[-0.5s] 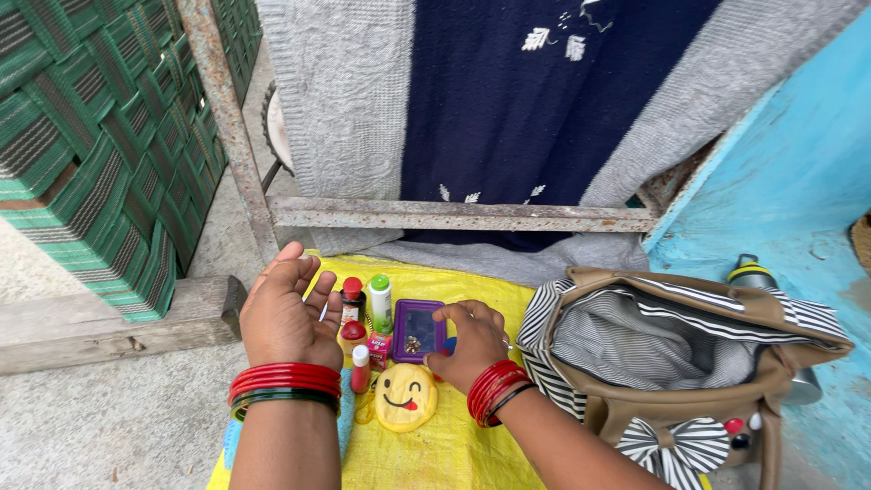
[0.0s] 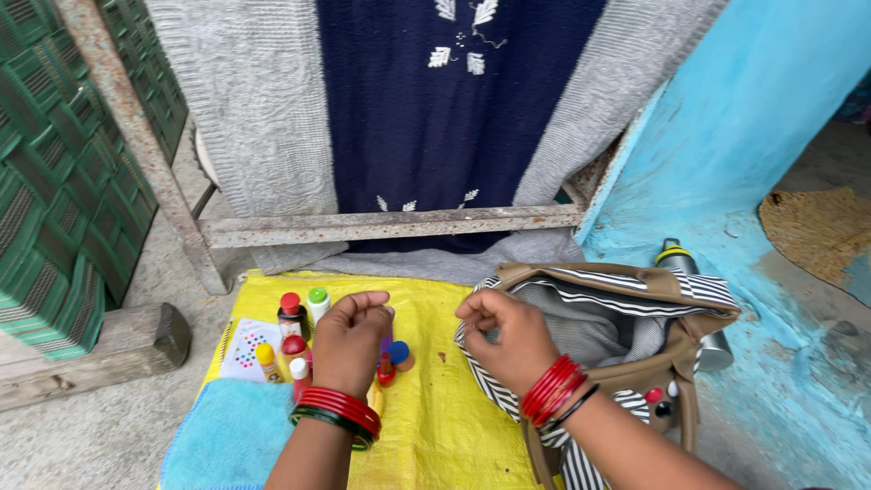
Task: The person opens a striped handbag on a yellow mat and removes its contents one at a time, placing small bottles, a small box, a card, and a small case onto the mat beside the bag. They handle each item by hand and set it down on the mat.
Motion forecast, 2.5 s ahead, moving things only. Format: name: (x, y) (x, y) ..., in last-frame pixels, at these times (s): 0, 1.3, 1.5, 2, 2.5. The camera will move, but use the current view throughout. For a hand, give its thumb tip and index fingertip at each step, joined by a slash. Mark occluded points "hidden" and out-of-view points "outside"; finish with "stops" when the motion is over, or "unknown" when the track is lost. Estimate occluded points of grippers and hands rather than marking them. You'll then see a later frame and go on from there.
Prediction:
small clear purple case: hidden hidden (554, 364) (538, 326) (456, 292)
left hand: (387, 304)/(389, 294) (403, 337)/(400, 321) (400, 335)/(398, 319) (428, 334)/(427, 319) (432, 300)/(436, 289)
right hand: (466, 331)/(466, 317) (572, 378)/(559, 377) (568, 373)/(564, 371) (546, 337)/(538, 314) (461, 320)/(457, 270)

